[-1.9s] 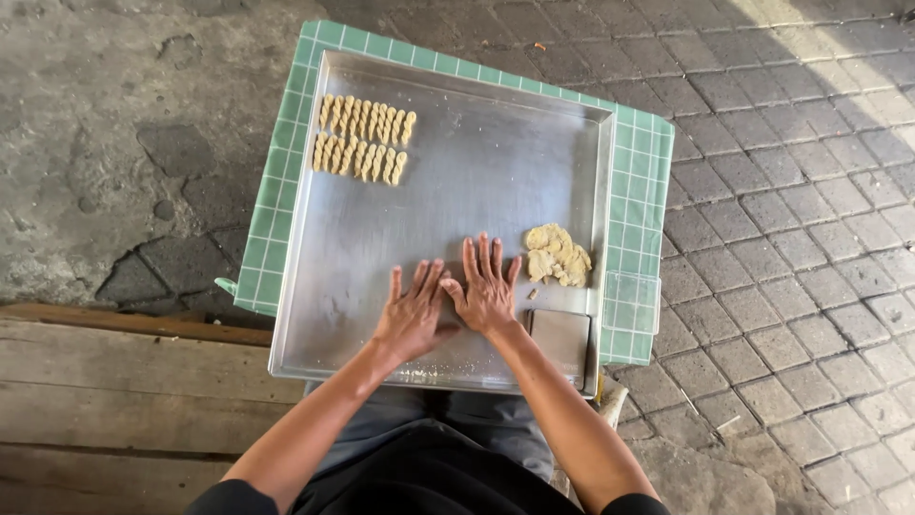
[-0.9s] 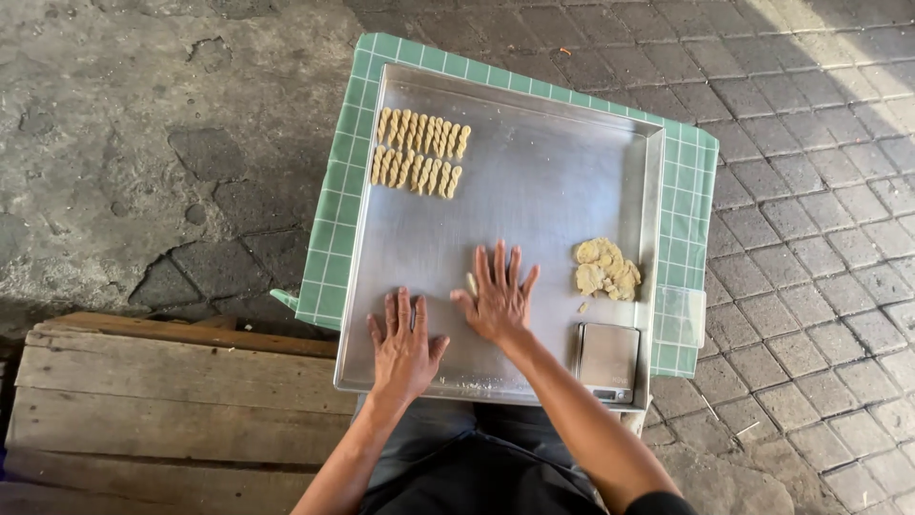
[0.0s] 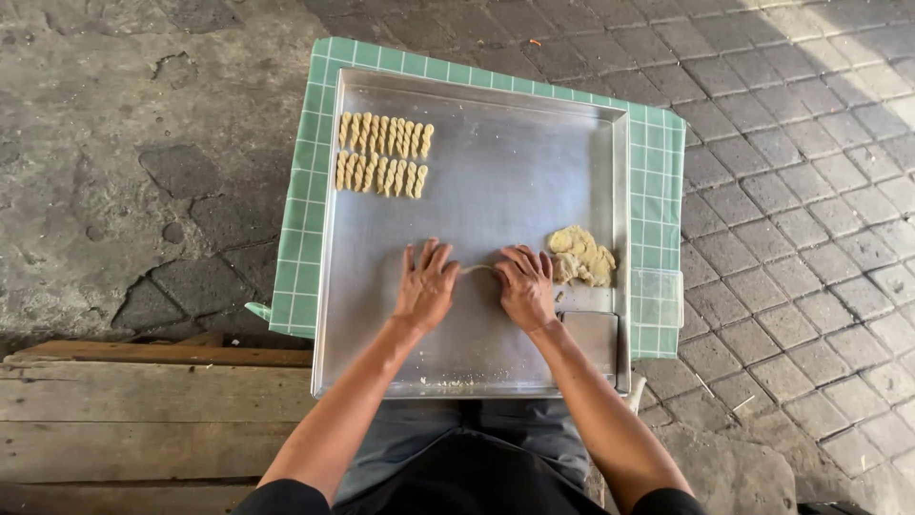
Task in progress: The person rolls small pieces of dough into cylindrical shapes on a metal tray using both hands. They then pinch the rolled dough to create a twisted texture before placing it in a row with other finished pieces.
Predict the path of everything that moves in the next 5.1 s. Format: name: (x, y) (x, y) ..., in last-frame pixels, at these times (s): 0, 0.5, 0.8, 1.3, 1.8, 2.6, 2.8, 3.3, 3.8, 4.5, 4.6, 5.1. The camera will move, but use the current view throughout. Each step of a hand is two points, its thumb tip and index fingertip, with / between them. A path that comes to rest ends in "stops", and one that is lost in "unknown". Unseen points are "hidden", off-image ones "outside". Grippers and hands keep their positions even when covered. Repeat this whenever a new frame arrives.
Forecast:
small rolled strip of dough: (479, 267) (501, 279) (507, 274) (506, 276) (504, 278) (498, 286) (526, 294) (522, 308) (517, 321) (474, 310) (481, 317) (499, 300)
left hand: (452, 280)/(455, 268) (418, 305)/(414, 284) (411, 344)/(399, 322) (409, 341)/(396, 323) (464, 323)/(453, 302) (485, 295)/(478, 281) (454, 309)/(447, 294) (441, 310)/(439, 295) (445, 322)/(446, 315) (480, 308)/(493, 300) (487, 312)/(491, 299) (505, 298)/(504, 273)
right hand: (495, 270)/(497, 268) (420, 267)/(439, 223) (427, 267)/(453, 219) (434, 249)/(469, 208) (517, 257)/(523, 226) (514, 285)/(518, 271) (451, 281)/(466, 241) (460, 290)/(481, 250) (532, 287)/(523, 280) (562, 298)/(503, 286) (586, 294)/(517, 274) (545, 349)/(533, 296)

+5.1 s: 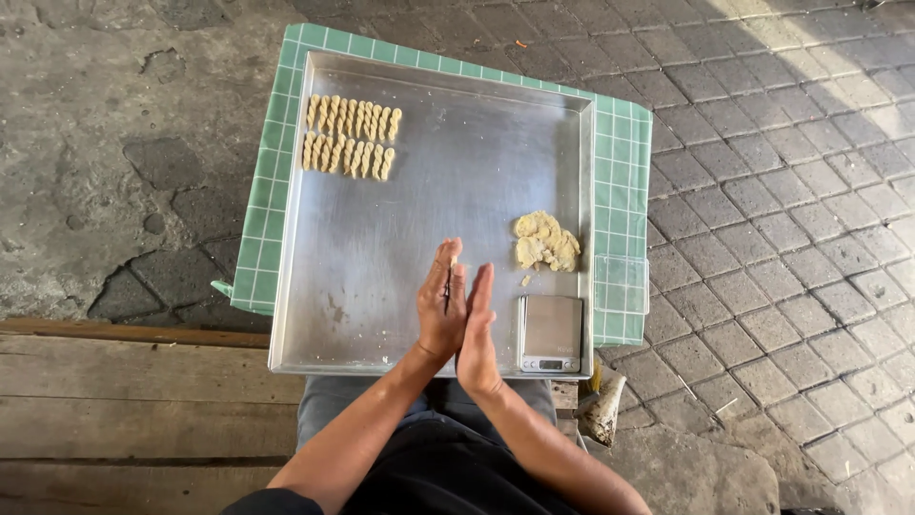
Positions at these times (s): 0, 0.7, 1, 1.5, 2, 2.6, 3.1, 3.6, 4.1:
small rolled strip of dough: (452, 272) hidden hidden hidden hidden hidden (433, 290) (450, 279) (456, 287)
left hand: (459, 270)/(459, 246) (453, 296)/(463, 250) (457, 298)/(472, 235) (447, 260)/(430, 215) (448, 291)/(455, 242) (385, 250)/(461, 229) (400, 240)/(437, 243) (427, 274)/(430, 265) (435, 321)/(451, 289)
right hand: (492, 316)/(489, 269) (507, 258)/(499, 213) (475, 297)/(468, 237) (471, 297)/(459, 241) (487, 252)/(474, 213) (438, 212)/(456, 186) (449, 295)/(444, 293) (467, 299)/(470, 273) (460, 320)/(459, 290)

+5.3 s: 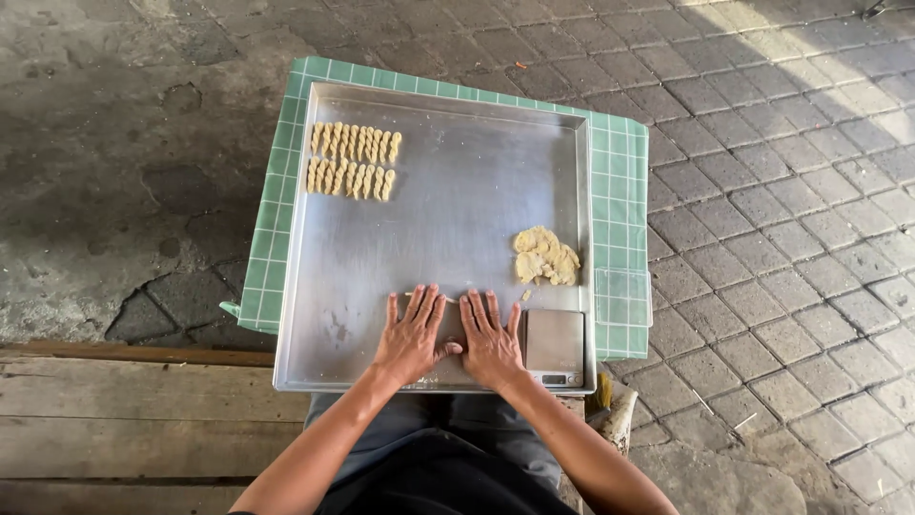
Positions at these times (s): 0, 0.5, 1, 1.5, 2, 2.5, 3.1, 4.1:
small rolled strip of dough: (450, 299) (452, 305) (450, 296) (453, 279) (450, 281) (450, 266) (455, 224) (461, 200)
left hand: (463, 350)/(443, 300) (462, 353)/(436, 304) (465, 345)/(436, 297) (461, 325)/(436, 280) (459, 319)/(433, 273) (461, 297)/(433, 246) (464, 272)/(438, 226) (468, 233)/(448, 191)
right hand: (461, 347)/(463, 300) (456, 348)/(466, 307) (455, 338)/(462, 297) (468, 331)/(467, 284) (465, 319)/(466, 278) (454, 297)/(467, 251) (457, 252)/(470, 215) (460, 234)/(477, 195)

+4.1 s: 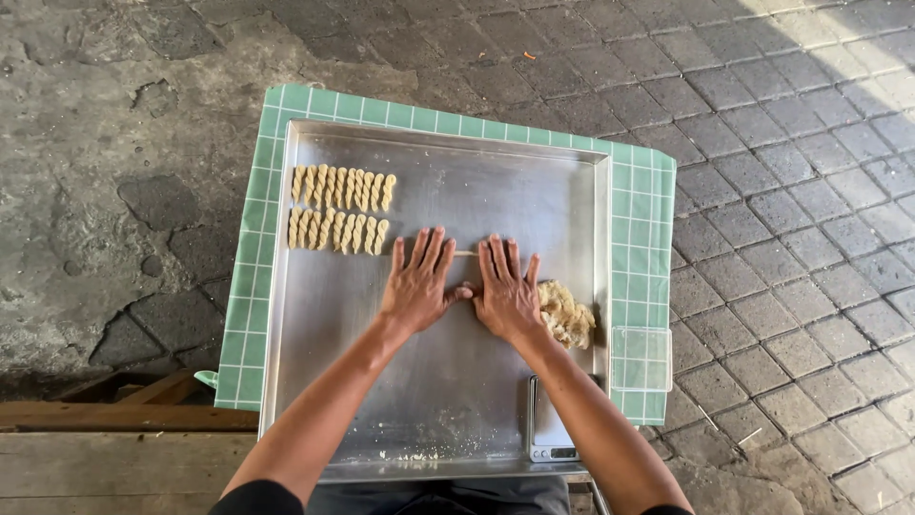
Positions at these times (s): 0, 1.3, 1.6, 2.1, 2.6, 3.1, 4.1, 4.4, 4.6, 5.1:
small rolled strip of dough: (465, 253) (445, 272) (438, 249) (435, 274) (437, 288) (436, 294) (455, 307) (485, 281) (454, 310) (474, 303)
left hand: (472, 296)/(450, 243) (455, 361)/(424, 318) (454, 361)/(424, 317) (454, 365)/(423, 321) (450, 365)/(423, 323) (450, 366)/(424, 329) (431, 364)/(411, 338) (425, 368)/(405, 343) stops
right hand: (463, 291)/(483, 246) (428, 281)/(440, 228) (436, 250)/(449, 194) (418, 248)/(442, 202) (420, 261)/(447, 216) (420, 272)/(451, 227) (406, 318)/(431, 267) (406, 247)/(442, 203) (405, 317)/(435, 269) (401, 306)/(434, 257)

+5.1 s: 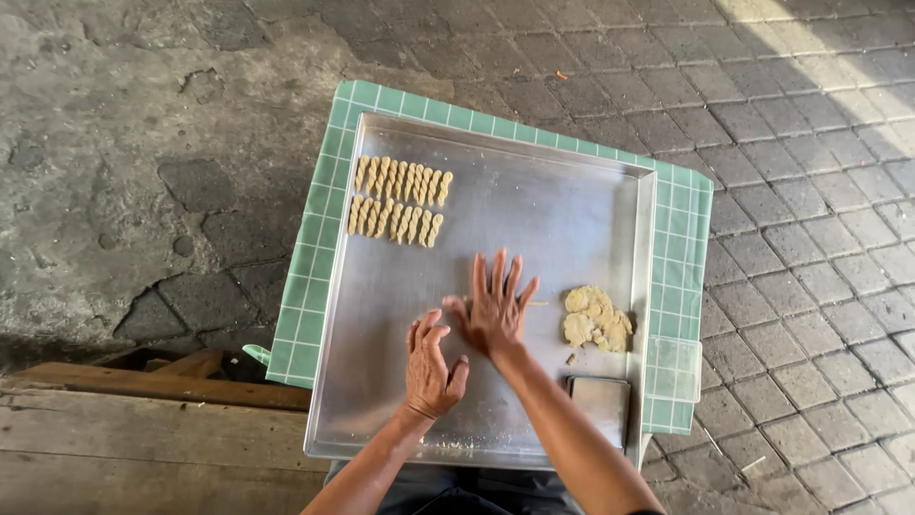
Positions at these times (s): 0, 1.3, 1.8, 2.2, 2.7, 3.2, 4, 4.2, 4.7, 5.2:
small rolled strip of dough: (515, 302) (503, 303) (499, 323) (503, 349) (492, 357) (487, 362) (482, 307) (483, 266) (483, 276) (486, 314)
left hand: (461, 360)/(449, 334) (460, 360)/(449, 334) (459, 357)/(448, 331) (500, 384)/(486, 336) (498, 428)/(482, 369) (497, 416)/(471, 359) (460, 358)/(433, 312) stops
right hand: (445, 299)/(478, 256) (446, 292)/(477, 252) (452, 363)/(466, 321) (481, 390)/(490, 342) (490, 427)/(503, 375) (483, 401)/(501, 354) (461, 292)/(489, 245) (466, 249)/(496, 208) (467, 255)/(496, 213) (458, 310)/(487, 262)

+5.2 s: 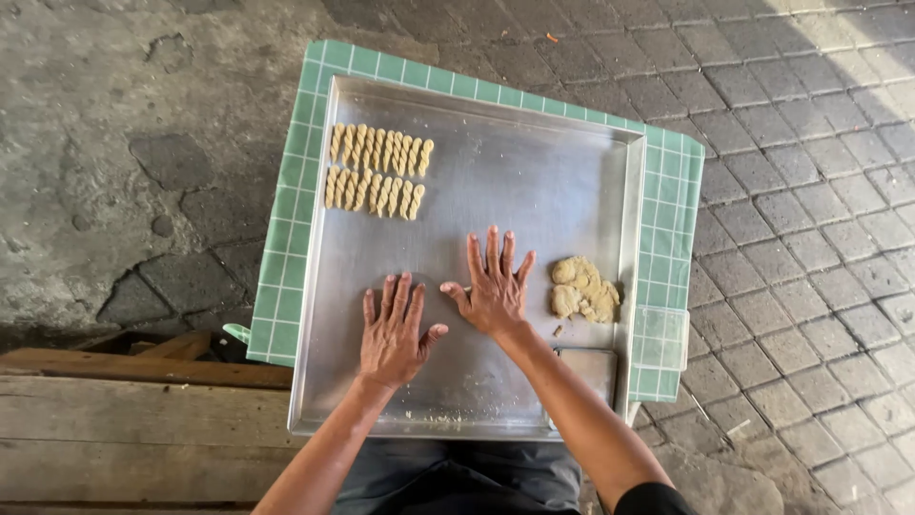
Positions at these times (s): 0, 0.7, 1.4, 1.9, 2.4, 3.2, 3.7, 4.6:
small rolled strip of dough: (472, 289) (470, 341) (472, 295) (473, 264) (476, 262) (477, 242) (482, 239) (478, 257)
left hand: (446, 330)/(422, 288) (452, 336)/(430, 291) (435, 300)/(432, 287) (440, 301)/(433, 283) (465, 293)/(459, 254) (439, 281)/(438, 247) (438, 279)/(433, 247) (436, 277)/(427, 244)
right hand: (444, 285)/(472, 235) (479, 295)/(511, 258) (441, 295)/(467, 250) (458, 293)/(493, 246) (484, 267)/(509, 229) (466, 223)/(494, 180) (474, 208)/(502, 167) (440, 268)/(465, 216)

